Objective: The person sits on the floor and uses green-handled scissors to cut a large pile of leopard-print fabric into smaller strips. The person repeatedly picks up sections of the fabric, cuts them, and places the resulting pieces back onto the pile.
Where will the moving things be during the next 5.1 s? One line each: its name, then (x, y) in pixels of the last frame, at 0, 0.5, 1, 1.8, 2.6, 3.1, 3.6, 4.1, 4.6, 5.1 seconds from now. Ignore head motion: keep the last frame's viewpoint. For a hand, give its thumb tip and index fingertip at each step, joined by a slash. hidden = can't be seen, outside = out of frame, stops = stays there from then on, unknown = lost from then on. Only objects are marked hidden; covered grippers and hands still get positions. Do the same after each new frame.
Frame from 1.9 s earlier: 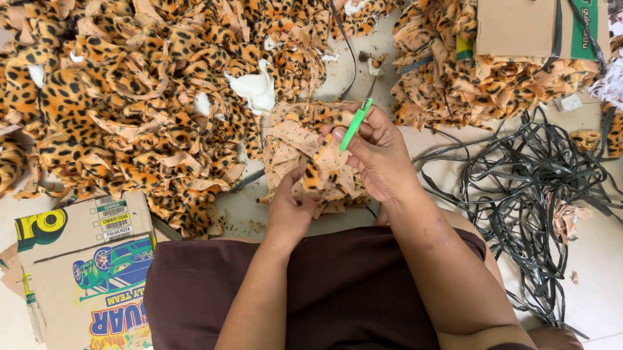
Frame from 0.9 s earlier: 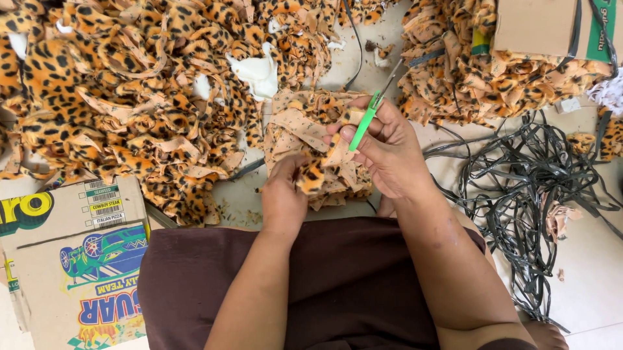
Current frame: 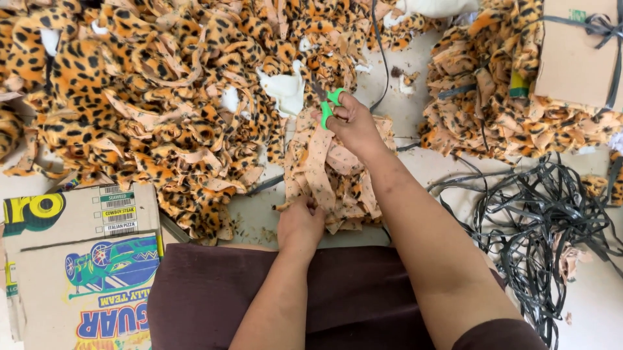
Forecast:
green-handled scissors: (326, 100) (398, 117) (346, 157) (250, 129) outside outside (191, 151) (199, 169) (195, 145) (200, 140)
narrow leopard-print fabric strip: (317, 165) (325, 141) (327, 131) hidden hidden hidden hidden hidden hidden hidden
wide leopard-print fabric piece: hidden hidden hidden hidden (37, 30) (32, 57) (80, 113) (106, 92) (134, 88) (149, 97)
left hand: (320, 208)/(310, 205) (321, 183)/(322, 158) (338, 173)/(336, 144) (122, 141)/(108, 128) (70, 126)/(75, 102) outside/(45, 88) (26, 100)/(79, 97) (98, 93)/(113, 129) (127, 89)/(161, 120) (144, 92)/(189, 121)
right hand: (324, 120)/(321, 97) (374, 128)/(377, 110) (334, 170)/(349, 141) (237, 143)/(230, 112) outside (42, 8)/outside (172, 184)/(191, 173) (188, 192)/(195, 195) (187, 159)/(186, 179) (193, 158)/(196, 173)

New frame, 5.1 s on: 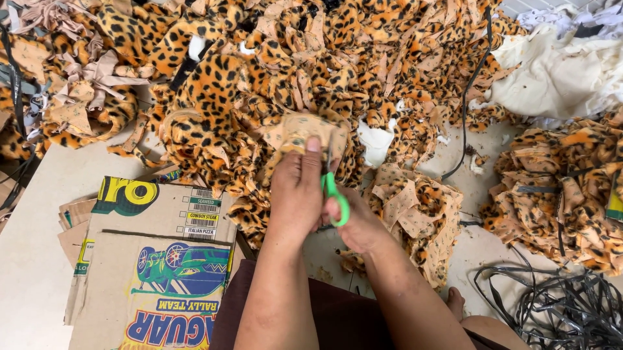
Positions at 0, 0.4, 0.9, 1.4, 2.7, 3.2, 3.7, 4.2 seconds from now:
green-handled scissors: (330, 185) (329, 186) (344, 182) (338, 176) (391, 77) (385, 81) (398, 126) (339, 201)
wide leopard-print fabric piece: (306, 138) (308, 138) (311, 145) (313, 146) (321, 120) (313, 142) (298, 131) (302, 127)
left hand: (308, 134)/(328, 166) (308, 144)/(324, 184) (324, 152)/(320, 193) (316, 153)/(318, 192) (340, 158)/(329, 141) (281, 117)/(305, 107) (279, 122)/(286, 139) (288, 121)/(306, 149)
right hand: (326, 203)/(308, 211) (322, 198)/(304, 206) (348, 187)/(306, 191) (341, 177)/(309, 192) (371, 114)/(355, 128) (353, 110)/(342, 98) (382, 132)/(367, 136) (342, 220)/(320, 231)

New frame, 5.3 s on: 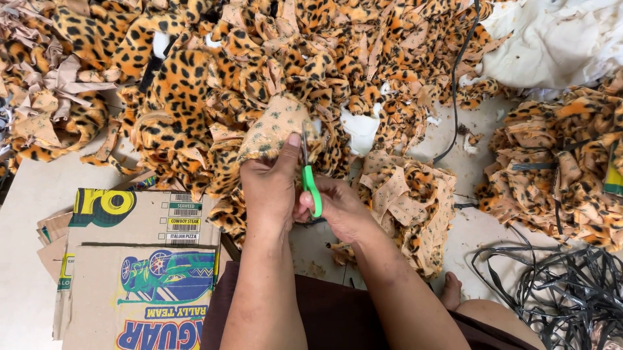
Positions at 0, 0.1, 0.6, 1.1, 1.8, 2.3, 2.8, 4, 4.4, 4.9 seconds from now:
green-handled scissors: (309, 179) (307, 182) (313, 183) (304, 188) (312, 174) (306, 184) (315, 177) (318, 181) (393, 162) (517, 222)
wide leopard-print fabric piece: (276, 130) (273, 131) (274, 136) (277, 131) (280, 138) (273, 129) (284, 131) (261, 131) (340, 150) (450, 217)
left hand: (295, 141)/(303, 175) (293, 147)/(298, 178) (304, 152)/(307, 192) (288, 139)/(286, 170) (287, 147)/(301, 181) (264, 140)/(274, 166) (278, 131)/(287, 158) (264, 139)/(289, 165) (348, 162)/(338, 201) (406, 203)/(382, 190)
right hand: (299, 196)/(295, 203) (299, 201)/(293, 212) (314, 192)/(293, 212) (296, 205)/(294, 220) (309, 188)/(288, 200) (295, 201)/(293, 217) (310, 194)/(295, 202) (319, 198)/(296, 213) (391, 180)/(358, 174) (506, 237)/(479, 228)

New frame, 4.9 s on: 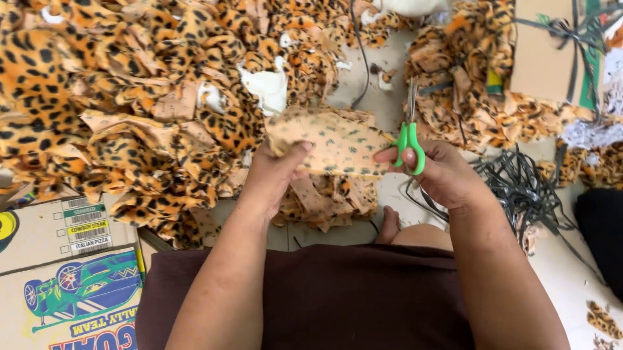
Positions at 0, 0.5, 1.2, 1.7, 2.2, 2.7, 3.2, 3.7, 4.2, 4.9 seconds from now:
green-handled scissors: (410, 136) (379, 185) (354, 183) (359, 181) (395, 157) (373, 161) (390, 158) (416, 137) (411, 136) (366, 156)
wide leopard-print fabric piece: (331, 142) (351, 198) (339, 202) (354, 187) stops
small leopard-print fabric piece: hidden hidden hidden hidden (288, 155) (334, 167) (376, 182) (393, 153) (378, 154) (378, 154)
crumpled leopard-print fabric scrap: hidden hidden hidden hidden (290, 121) (323, 130) (352, 147) (323, 139) (318, 131) (324, 150)
left hand: (309, 144)/(293, 140) (315, 204)/(292, 196) (330, 215)/(333, 194) (229, 133)/(192, 124) (248, 135)/(252, 117) (310, 151)/(308, 134) (363, 155)/(367, 152) (320, 158)/(329, 143) (305, 125)/(311, 124) (307, 124)/(307, 101)
right hand: (400, 152)/(384, 153) (376, 198)/(377, 204) (346, 197)/(354, 207) (349, 192)/(351, 201) (390, 167)/(351, 164) (361, 175)/(341, 164) (372, 173)/(382, 143) (400, 143)/(417, 134) (394, 139)/(396, 130) (351, 169)/(355, 151)

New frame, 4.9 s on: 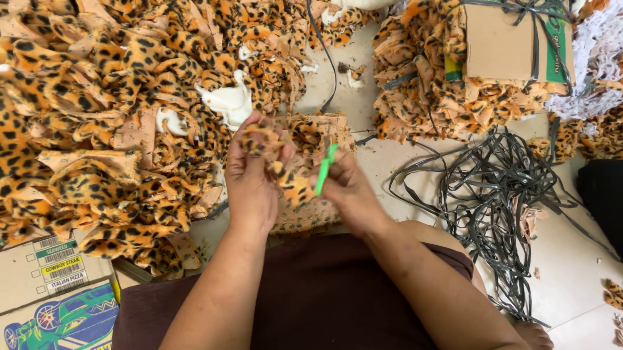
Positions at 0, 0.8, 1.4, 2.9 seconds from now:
green-handled scissors: (327, 163) (350, 121) (338, 127) (341, 133)
crumpled leopard-print fabric scrap: (277, 163) (286, 133) (283, 146) (277, 139)
left hand: (256, 139)/(254, 116) (275, 141)/(272, 120) (286, 161)/(275, 137) (319, 159)/(316, 149)
right hand: (312, 178)/(316, 159) (341, 134)/(349, 118) (335, 143)/(346, 123) (336, 149)/(339, 120)

